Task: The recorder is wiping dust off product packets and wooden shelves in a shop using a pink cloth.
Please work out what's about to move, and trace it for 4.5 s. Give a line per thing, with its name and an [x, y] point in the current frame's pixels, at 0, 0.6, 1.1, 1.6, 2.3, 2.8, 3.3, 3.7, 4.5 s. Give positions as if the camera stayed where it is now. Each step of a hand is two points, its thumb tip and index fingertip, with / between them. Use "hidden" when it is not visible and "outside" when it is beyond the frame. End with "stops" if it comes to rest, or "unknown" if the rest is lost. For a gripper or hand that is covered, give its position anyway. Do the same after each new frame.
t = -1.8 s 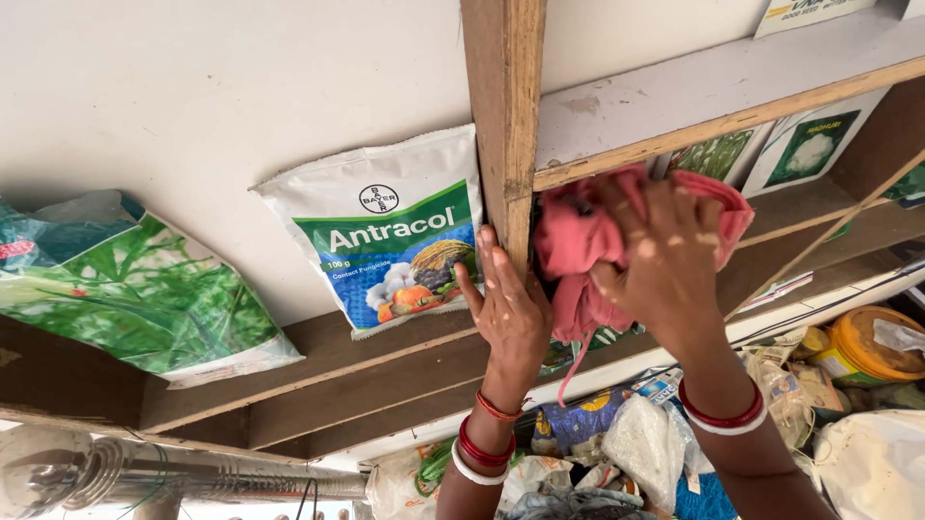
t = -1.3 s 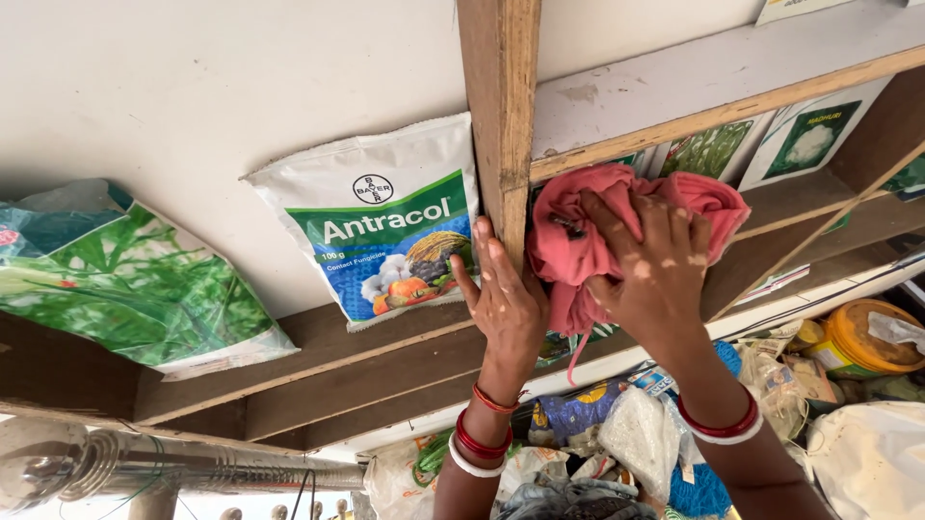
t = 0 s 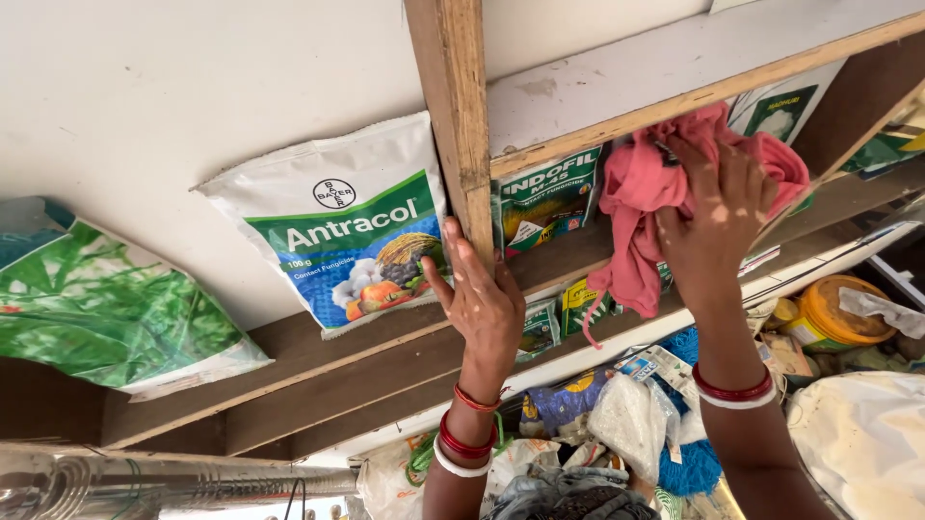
pink cloth: [672, 195] [778, 178] [754, 181] [754, 181] [721, 198] [837, 140] outside [859, 201] [806, 328]
left hand: [492, 255]/[460, 242] [490, 260]/[459, 247] [495, 260]/[462, 256] [502, 256]/[454, 240] [504, 260]/[462, 245] [512, 260]/[478, 252] [501, 258]/[461, 250] [737, 356]/[698, 297] [779, 332]/[797, 321]
right hand: [666, 201]/[677, 161] [796, 191]/[844, 152] [781, 155]/[824, 100] [780, 173]/[812, 129] [713, 218]/[742, 164] unknown

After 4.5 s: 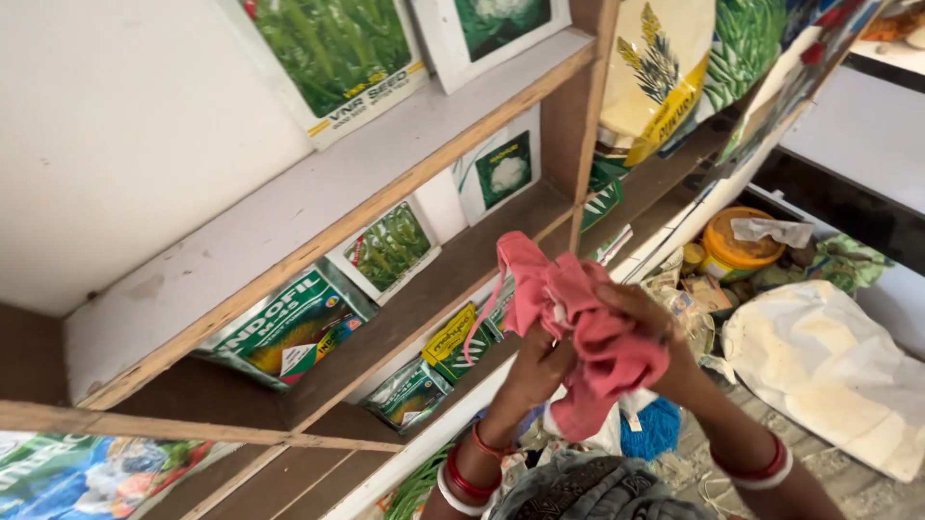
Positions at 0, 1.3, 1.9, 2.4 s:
pink cloth: [585, 329] [686, 56] outside outside
left hand: [575, 335]/[588, 318] [596, 197]/[564, 145] [599, 202]/[566, 146] [606, 201]/[569, 149]
right hand: [593, 364]/[603, 293] [647, 77]/outside outside outside

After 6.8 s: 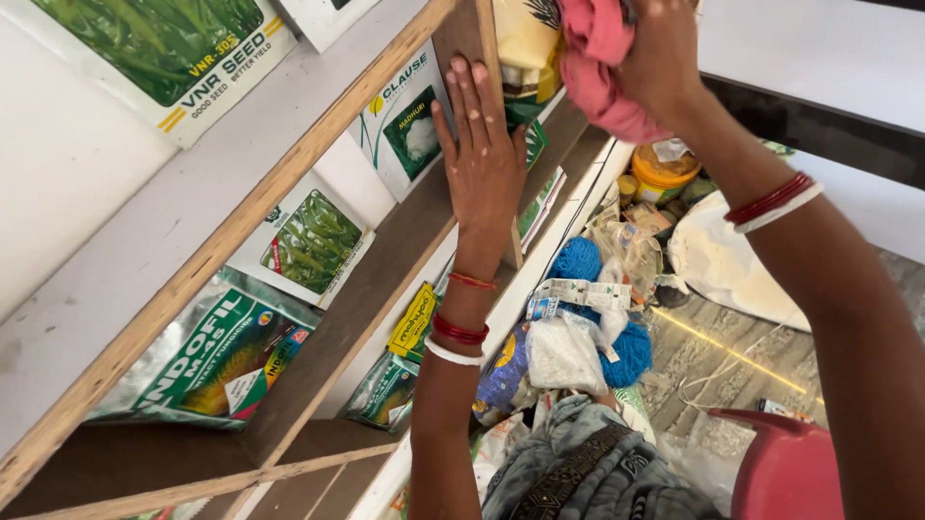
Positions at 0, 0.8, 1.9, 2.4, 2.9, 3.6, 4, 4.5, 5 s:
pink cloth: [600, 65] [560, 208] [697, 74] outside outside outside outside outside outside
left hand: [520, 124]/[475, 73] [526, 123]/[475, 75] [517, 100]/[462, 63] [528, 101]/[476, 57] [523, 107]/[470, 66] [516, 113]/[473, 62] [510, 108]/[462, 61] [515, 106]/[463, 68] [518, 102]/[471, 56]
right hand: [610, 54]/[614, 6] [565, 226]/[539, 211] [690, 81]/[689, 36] outside outside outside outside outside outside

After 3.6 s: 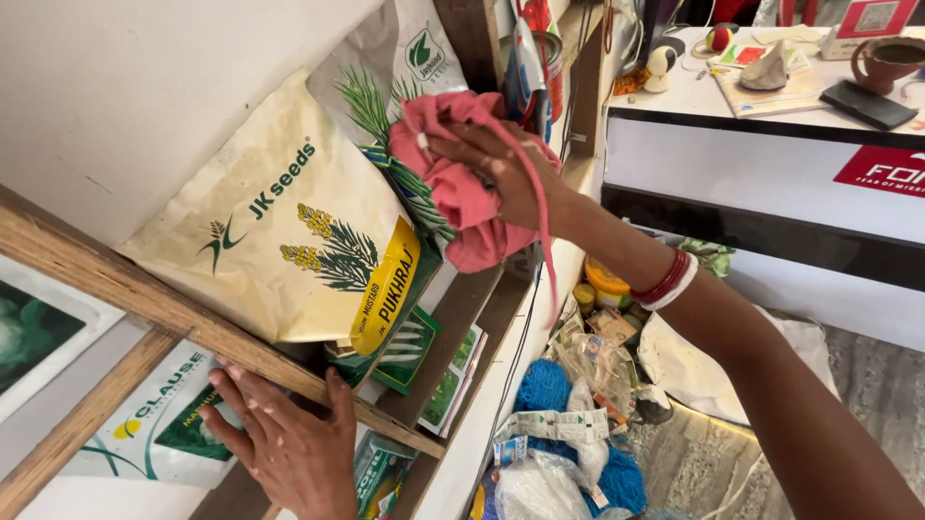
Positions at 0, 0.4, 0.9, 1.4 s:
pink cloth: [470, 173] [445, 91] [441, 143] [460, 113]
right hand: [457, 212]/[433, 146] [423, 96]/[412, 29] [414, 158]/[374, 91] [406, 95]/[393, 38]

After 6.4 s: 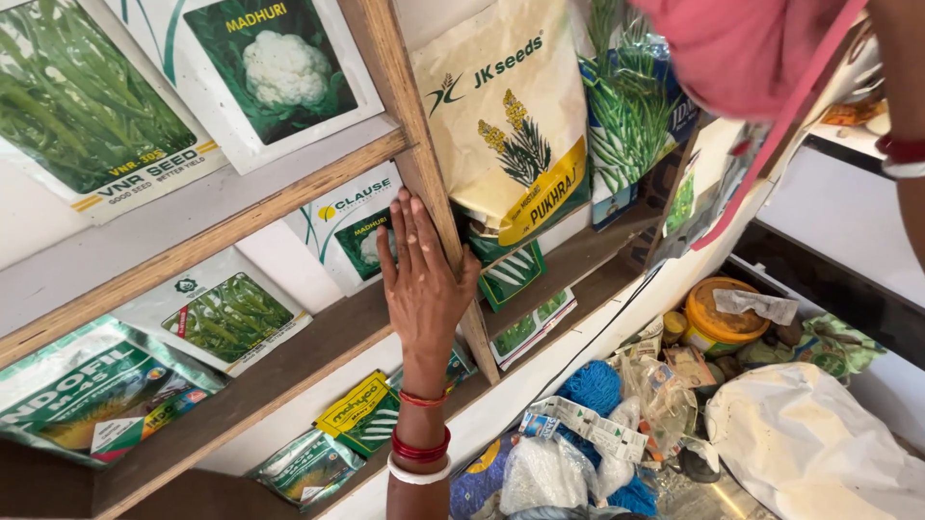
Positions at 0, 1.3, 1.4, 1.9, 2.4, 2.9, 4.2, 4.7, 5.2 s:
pink cloth: [752, 51] [512, 138] [525, 143] [528, 194] [566, 218] [528, 284] [391, 492] [383, 307] [342, 255]
left hand: [465, 248]/[410, 202] [459, 244]/[409, 199] [459, 244]/[408, 200] [464, 248]/[406, 204] [457, 248]/[406, 205] [463, 264]/[410, 219] [378, 452]/[394, 420] [348, 373]/[327, 325] [349, 334]/[343, 303]
right hand: [776, 66]/[746, 36] [511, 86]/[490, 80] [511, 102]/[498, 91] [507, 252]/[475, 162] [539, 249]/[528, 207] [504, 317]/[525, 288] [410, 451]/[416, 407] [374, 324]/[376, 300] [350, 273]/[335, 220]

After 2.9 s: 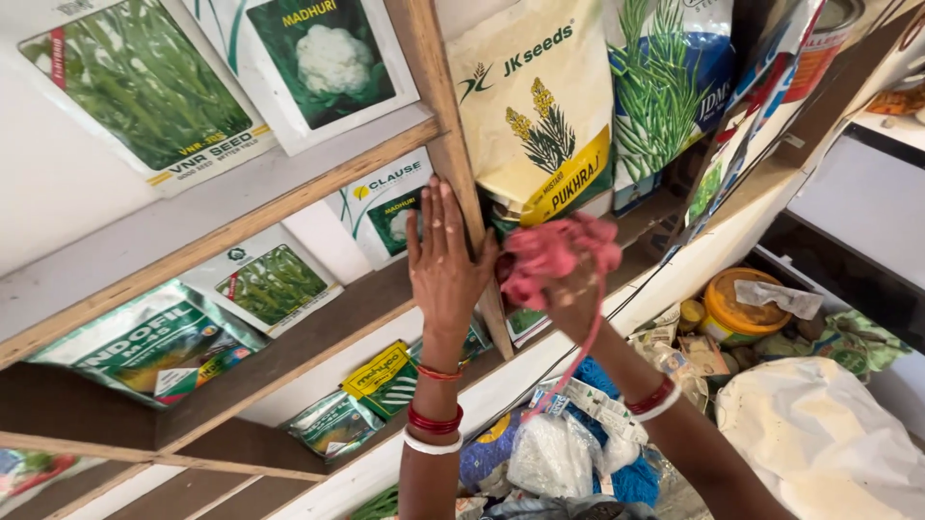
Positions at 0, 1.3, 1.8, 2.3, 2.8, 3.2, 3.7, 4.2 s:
pink cloth: [554, 257] [413, 447] [414, 270] [375, 219] [377, 212] [386, 214] [387, 210] [376, 212]
left hand: [491, 234]/[442, 185] [402, 410]/[417, 383] [377, 332]/[359, 286] [378, 297]/[373, 267] [372, 288]/[374, 275] [373, 284]/[375, 267] [371, 288]/[373, 267] [380, 293]/[382, 289]
right hand: [527, 289]/[551, 260] [432, 411]/[439, 370] [404, 287]/[409, 261] [382, 238]/[370, 184] [382, 225]/[344, 204] [392, 235]/[407, 185] [390, 237]/[389, 185] [390, 232]/[347, 209]

